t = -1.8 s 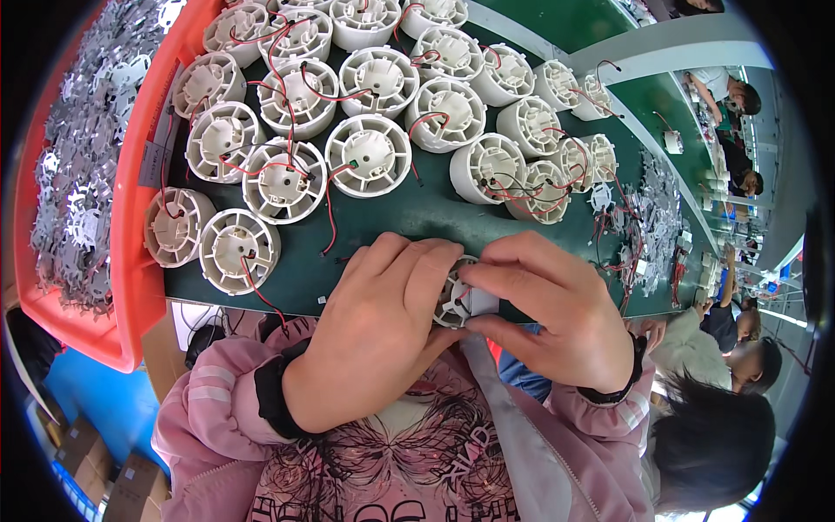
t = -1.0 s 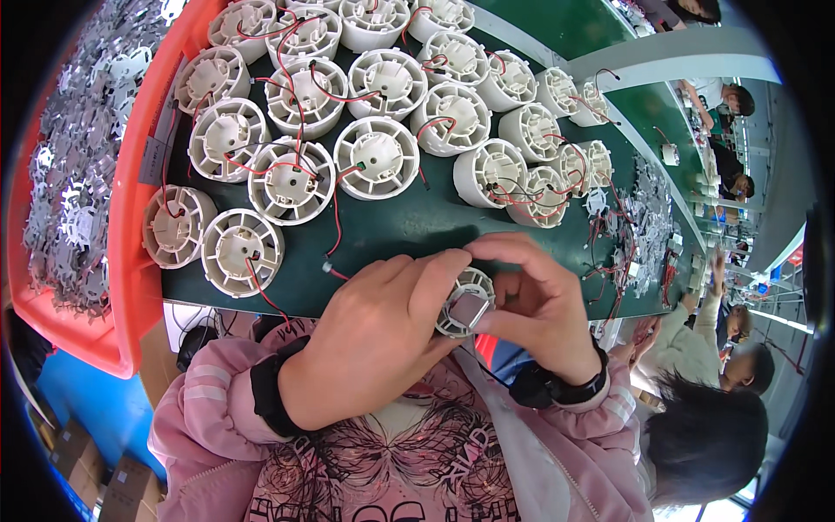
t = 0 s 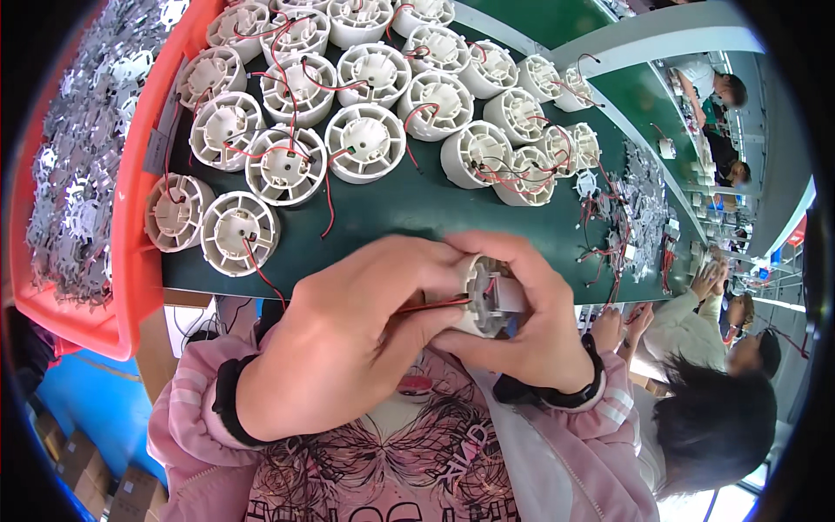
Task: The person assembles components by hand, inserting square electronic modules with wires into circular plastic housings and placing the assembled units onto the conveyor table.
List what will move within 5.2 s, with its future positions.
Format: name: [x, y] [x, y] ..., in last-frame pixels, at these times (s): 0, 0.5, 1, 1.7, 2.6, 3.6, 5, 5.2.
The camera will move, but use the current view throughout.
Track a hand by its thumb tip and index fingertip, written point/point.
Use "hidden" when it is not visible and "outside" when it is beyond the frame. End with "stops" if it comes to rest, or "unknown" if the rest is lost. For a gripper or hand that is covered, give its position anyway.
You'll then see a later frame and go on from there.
round white plastic housing: [483, 296] [482, 340] [474, 302] [459, 301] [654, 98] stops
square module with wires: [506, 295] [507, 342] [469, 299] [463, 309] [531, 15] hidden hidden hidden
round white plastic housing: hidden hidden hidden hidden outside outside [505, 333] [456, 274]
round white plastic housing: hidden hidden hidden hidden outside outside [543, 281] [560, 128]
left hand: [444, 317]/[449, 276] [440, 362]/[455, 342] [527, 309]/[490, 280] [499, 321]/[487, 256] [420, 264]/[441, 249] [426, 265]/[438, 255] [476, 337]/[487, 266] [477, 300]/[472, 240]
right hand: [440, 352]/[451, 250] [474, 400]/[488, 295] [579, 362]/[503, 210] [515, 368]/[530, 252] outside outside [468, 346]/[486, 163] [489, 184]/[526, 29]

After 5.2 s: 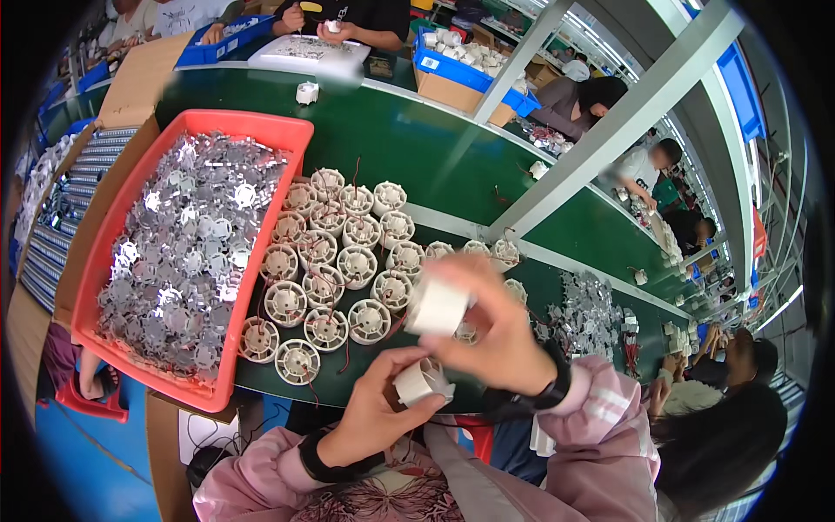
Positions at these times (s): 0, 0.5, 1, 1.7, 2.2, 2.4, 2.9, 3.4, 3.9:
round white plastic housing: [421, 384] [416, 376] [431, 367] [431, 367] [431, 367] [431, 367] [431, 367] [431, 367] [426, 374]
round white plastic housing: [438, 308] [458, 240] stops
square module with wires: [524, 322] [524, 322] [525, 321] [495, 432] [471, 426] [464, 419] [455, 407] [444, 400] [442, 380]
left hand: [435, 397]/[429, 365] [416, 402]/[417, 352] [431, 395]/[455, 350] [463, 428]/[500, 377] [441, 434]/[461, 422] [440, 423]/[454, 410] [414, 412]/[420, 399] [404, 401]/[404, 395] [396, 397]/[402, 377]
right hand: [427, 334]/[433, 262] [478, 240]/[488, 230] [538, 332]/[544, 322] [517, 434]/[519, 428] [496, 430]/[498, 405] [461, 432]/[476, 386] [457, 424]/[454, 386] [454, 410]/[438, 379] [449, 396]/[436, 360]

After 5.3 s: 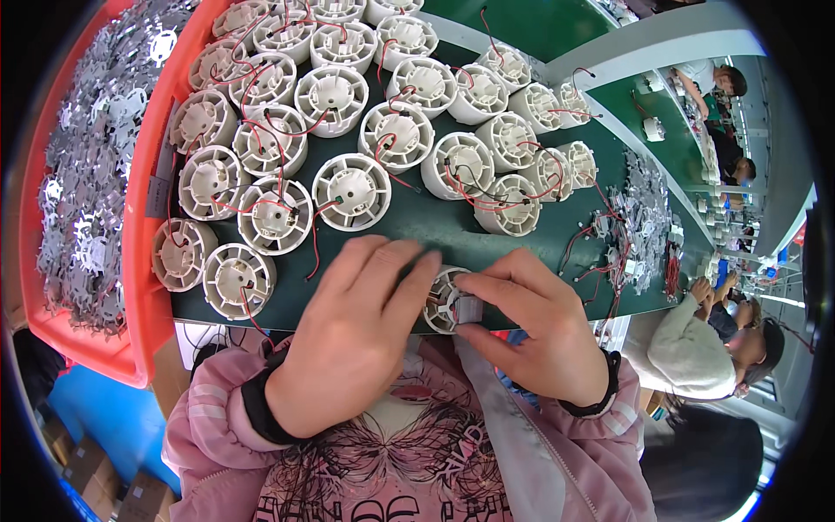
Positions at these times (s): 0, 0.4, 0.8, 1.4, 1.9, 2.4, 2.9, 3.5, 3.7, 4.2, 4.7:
round white plastic housing: [449, 300] [450, 300] [453, 303] [459, 298] [458, 300] [460, 306] [472, 312] [485, 367] [495, 372] [500, 374] [491, 380]
square module with wires: [467, 308] [468, 305] [469, 311] [469, 304] [458, 313] [462, 321] [505, 317] [500, 367] [502, 368] [508, 370] [501, 376]
left hand: [395, 315]/[426, 269] [428, 338]/[448, 264] [434, 340]/[448, 268] [444, 334]/[448, 262] [446, 332]/[449, 264] [440, 339]/[445, 263] [443, 332]/[443, 279] [471, 370]/[462, 302] [494, 368]/[486, 321] [489, 366]/[483, 300] [471, 376]/[483, 325]
right hand: [471, 333]/[460, 280] [469, 332]/[464, 278] [472, 336]/[466, 285] [468, 327]/[467, 275] [473, 316]/[463, 266] [465, 308]/[449, 261] [459, 359]/[462, 262] [456, 409]/[481, 283] [514, 429]/[471, 257] [548, 411]/[432, 289] [529, 401]/[434, 294]

